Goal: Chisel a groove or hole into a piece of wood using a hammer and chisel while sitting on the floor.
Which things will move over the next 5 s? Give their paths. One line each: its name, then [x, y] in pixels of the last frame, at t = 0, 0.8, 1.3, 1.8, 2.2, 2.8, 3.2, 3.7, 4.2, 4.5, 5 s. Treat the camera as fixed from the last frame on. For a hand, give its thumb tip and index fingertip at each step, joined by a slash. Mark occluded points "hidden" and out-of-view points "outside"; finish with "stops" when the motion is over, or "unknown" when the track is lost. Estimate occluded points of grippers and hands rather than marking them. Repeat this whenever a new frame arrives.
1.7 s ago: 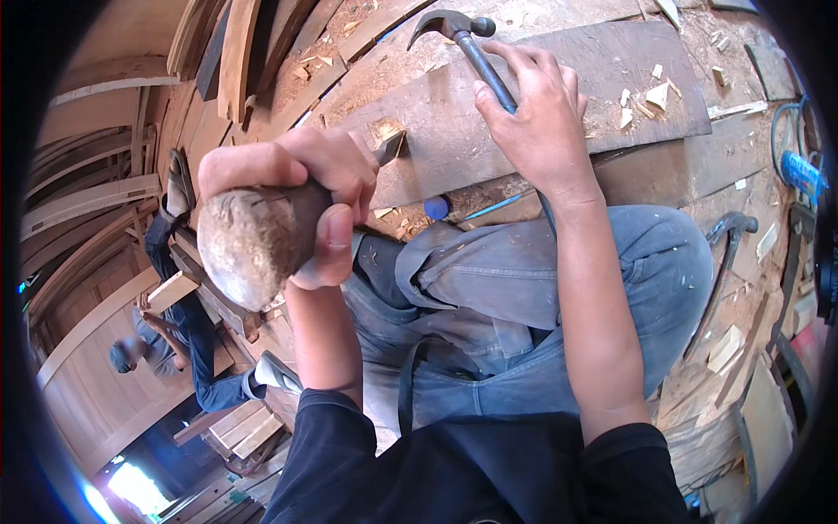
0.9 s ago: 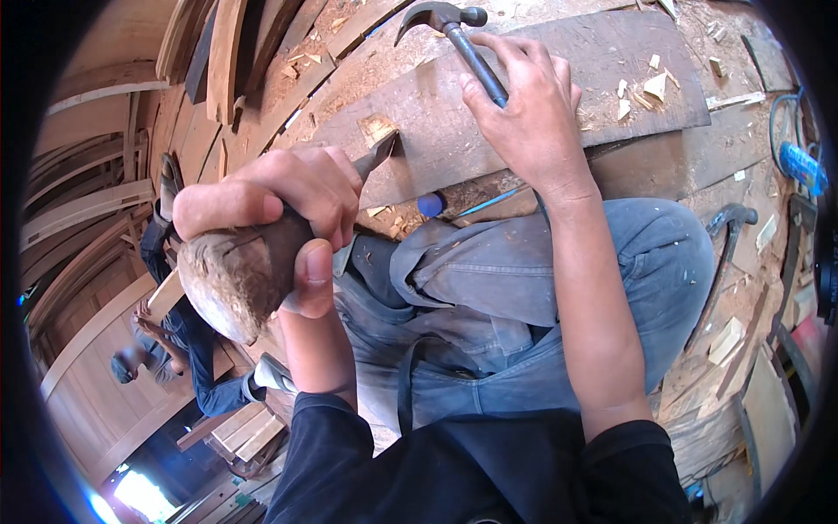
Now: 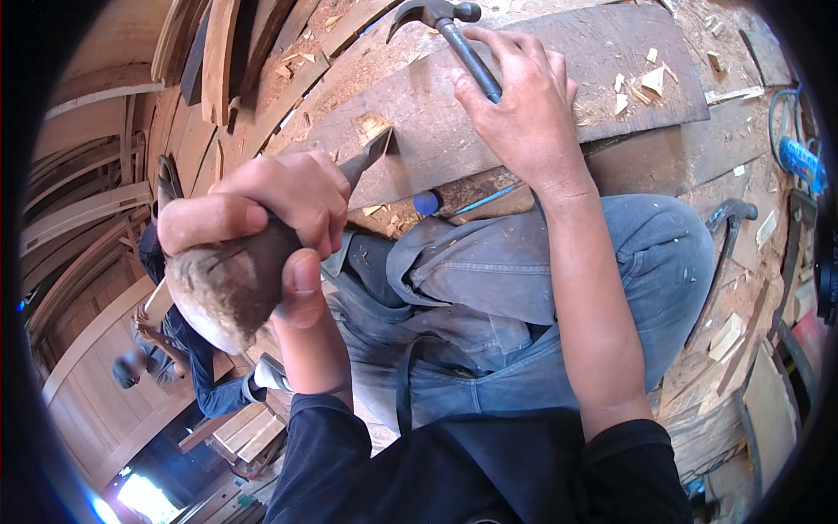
claw hammer with black grip: [495, 94] [499, 94] [607, 86] hidden outside [662, 493] [680, 482] outside [654, 505] [656, 484] [665, 384]
wooden-handled chisel: [296, 225] [304, 249] [343, 208] [397, 192] [419, 192] [446, 183] [456, 176] [448, 192] [455, 184] [461, 180] [465, 176]
left hand: [325, 281]/[242, 216] [359, 271]/[280, 223] [420, 246]/[363, 157] [487, 249]/[461, 144] [506, 253]/[509, 155] [548, 247]/[556, 172] [546, 238]/[558, 154] [542, 244]/[546, 151] [545, 239]/[556, 168] [548, 235]/[564, 156] [547, 225]/[558, 167]
right hand: [460, 79]/[479, 34] [473, 81]/[498, 46] [594, 106]/[587, 48] outside outside/[592, 500] [646, 507]/[640, 464] [673, 494]/[657, 457] outside/[653, 493] [618, 495]/[616, 454] [643, 494]/[632, 460] [666, 396]/[635, 390]

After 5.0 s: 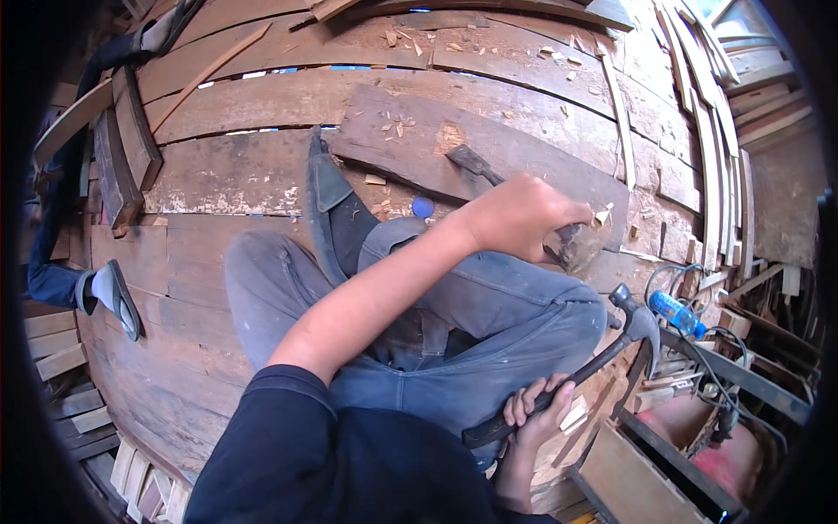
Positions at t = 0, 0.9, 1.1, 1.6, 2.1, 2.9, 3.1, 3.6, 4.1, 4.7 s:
claw hammer with black grip: [576, 379] [564, 369] [562, 371] [562, 373] [562, 374] [559, 376] [560, 372] [519, 70] outside outside
wooden-handled chisel: [521, 203] [554, 185] [559, 150] [552, 130] [523, 98] [366, 95] [361, 95] [347, 105] [366, 96] [344, 110]
left hand: [548, 250]/[579, 223] [591, 216]/[608, 198] [610, 164]/[620, 136] [606, 131]/[607, 115] [581, 94]/[566, 80] [343, 54]/[338, 61] [339, 59]/[336, 67] [357, 71]/[345, 72] [383, 67]/[378, 77] [357, 81]/[347, 78]
right hand: [579, 384]/[550, 387] [579, 368]/[555, 371] [580, 368]/[556, 371] [581, 369]/[557, 371] [581, 369]/[557, 371] [582, 368]/[556, 370] [584, 365]/[557, 367] [546, 100]/[536, 39] outside [388, 9]/outside

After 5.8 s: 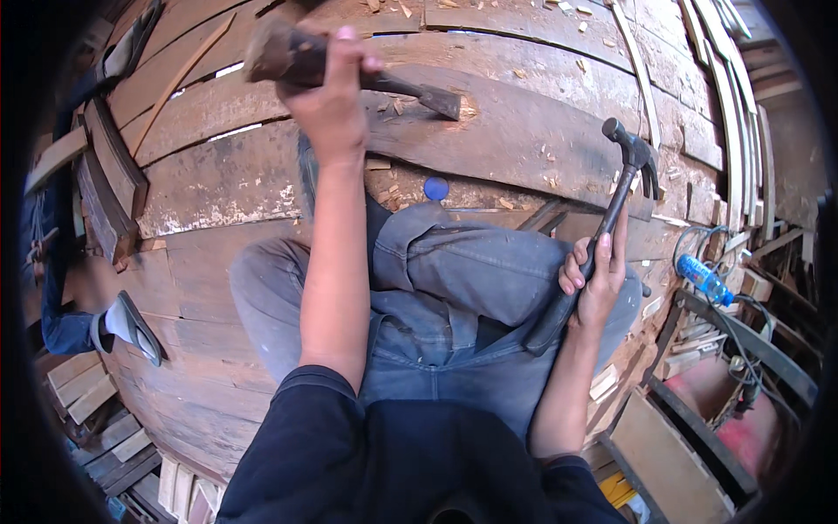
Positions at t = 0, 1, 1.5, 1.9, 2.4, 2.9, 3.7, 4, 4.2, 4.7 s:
claw hammer with black grip: hidden hidden hidden [577, 117] [617, 301] [612, 302] [616, 303] [617, 306] [544, 334] [336, 315]
wooden-handled chisel: [354, 73] [334, 91] [336, 80] [344, 85] [366, 76] [391, 77] [372, 139] [356, 156] [360, 158] [362, 162]
left hand: [341, 34]/[326, 35] [336, 60]/[324, 70] [343, 51]/[340, 58] [346, 51]/[347, 58] [377, 31]/[345, 33] [379, 20]/[344, 23] [341, 141]/[330, 132] [357, 146]/[346, 138] [371, 146]/[357, 140] [375, 147]/[365, 142]

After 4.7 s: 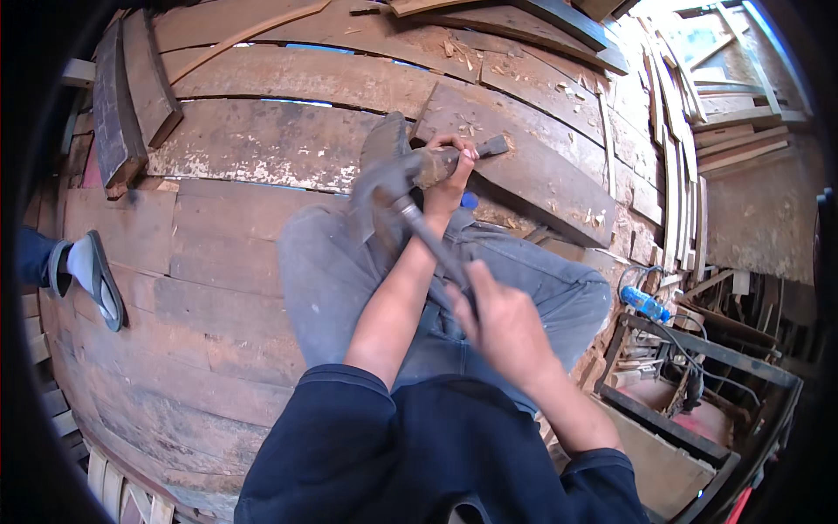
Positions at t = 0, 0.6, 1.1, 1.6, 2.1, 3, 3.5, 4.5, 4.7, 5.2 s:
claw hammer with black grip: [443, 255] [397, 335] [451, 289] [382, 354] [362, 414] [558, 349] [559, 347] [559, 345] [560, 345] [567, 340]
wooden-handled chisel: [456, 159] [461, 154] [462, 157] [461, 154] [463, 153] [450, 136] [469, 133] [470, 140] [464, 148] [449, 154]
left hand: [472, 151]/[462, 146] [476, 149]/[466, 145] [476, 151]/[465, 146] [473, 147]/[461, 140] [476, 147]/[464, 139] [419, 114]/[419, 118] [450, 115]/[447, 117] [458, 119]/[445, 117] [443, 133]/[434, 133] [426, 144]/[421, 141]
right hand: [458, 299]/[475, 278] [430, 355]/[448, 340] [456, 315]/[478, 301] [418, 385]/[428, 363] [399, 426]/[410, 402] [554, 348]/[554, 354] stops

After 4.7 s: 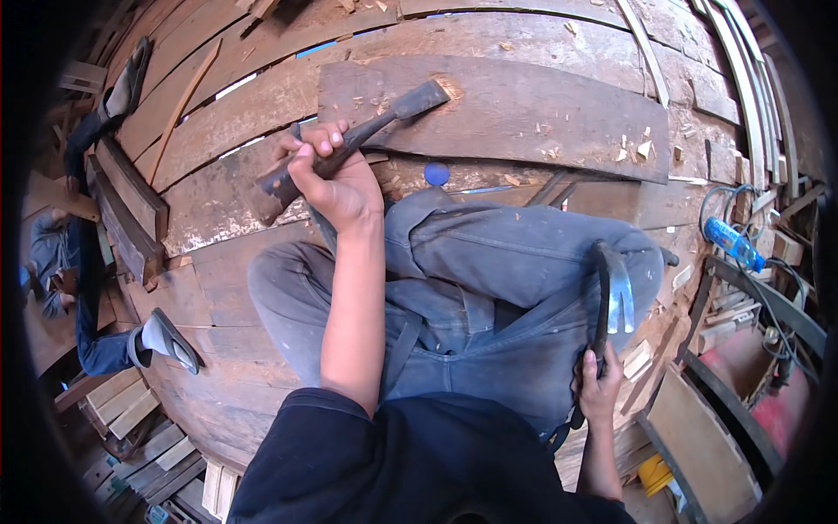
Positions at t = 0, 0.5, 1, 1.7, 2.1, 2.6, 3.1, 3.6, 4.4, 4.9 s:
claw hammer with black grip: [600, 341] [609, 334] [305, 420] [331, 323] [344, 311] [367, 381] [598, 363] [599, 350] [606, 347] [709, 340]
wooden-handled chisel: [351, 141] [356, 147] [363, 146] [366, 149] [370, 147] [357, 146] [264, 135] [545, 42] [558, 34] [562, 44]
left hand: [304, 148]/[300, 150] [320, 153]/[320, 149] [350, 137]/[340, 136] [355, 138]/[341, 138] [355, 133]/[342, 136] [332, 141]/[329, 138] [202, 122]/[230, 113] [615, 53]/[603, 4] [627, 34]/[613, 1] [626, 54]/[614, 22]
right hand: [587, 348]/[585, 360] [593, 344]/[592, 354] [334, 423]/[325, 409] [343, 353]/[354, 335] [348, 336]/[362, 320] [375, 414]/[380, 391] [591, 368]/[584, 372] [590, 363]/[585, 371] [596, 364]/[589, 368] [719, 340]/[709, 310]

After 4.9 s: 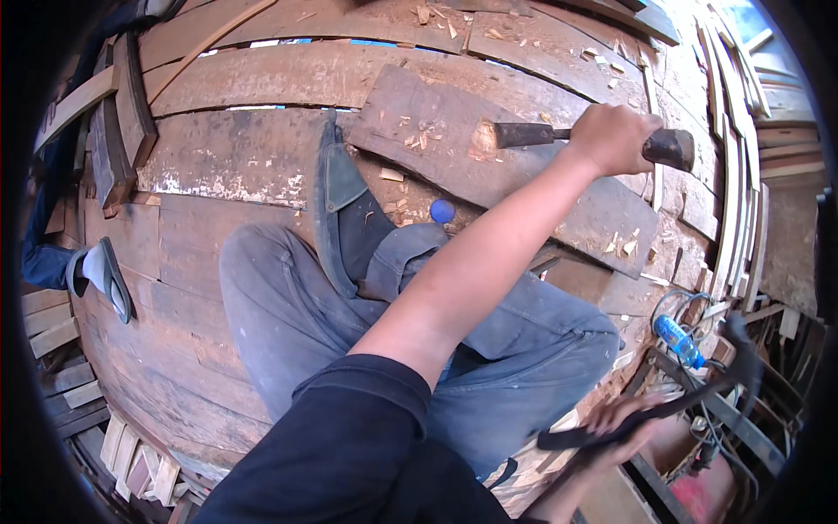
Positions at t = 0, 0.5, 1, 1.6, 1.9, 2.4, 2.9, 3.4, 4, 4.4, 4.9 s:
claw hammer with black grip: [648, 414] [733, 396] [689, 290] [688, 310] [635, 335] [633, 327] [622, 317] [571, 282] [552, 315] [545, 303] [545, 303]
wooden-handled chisel: [596, 138] [597, 134] [597, 133] [583, 139] [603, 146] [548, 146] [411, 171] [309, 241] [244, 270] [241, 266] [222, 271]
left hand: [646, 165]/[648, 135] [655, 160]/[657, 129] [646, 155]/[648, 115] [637, 166]/[641, 138] [666, 159]/[660, 140] [590, 180]/[595, 156] [441, 202]/[477, 172] [296, 248]/[311, 183] [259, 287]/[258, 274] [254, 282]/[253, 275] [235, 289]/[232, 272]
right hand: [658, 415]/[651, 390] [749, 398]/[735, 384] [718, 285]/[703, 269] [707, 304]/[694, 276] [650, 330]/[641, 306] [646, 322]/[636, 299] [643, 321]/[634, 296] [635, 301]/[623, 283] [599, 344]/[626, 315] outside [489, 494]/[453, 509]

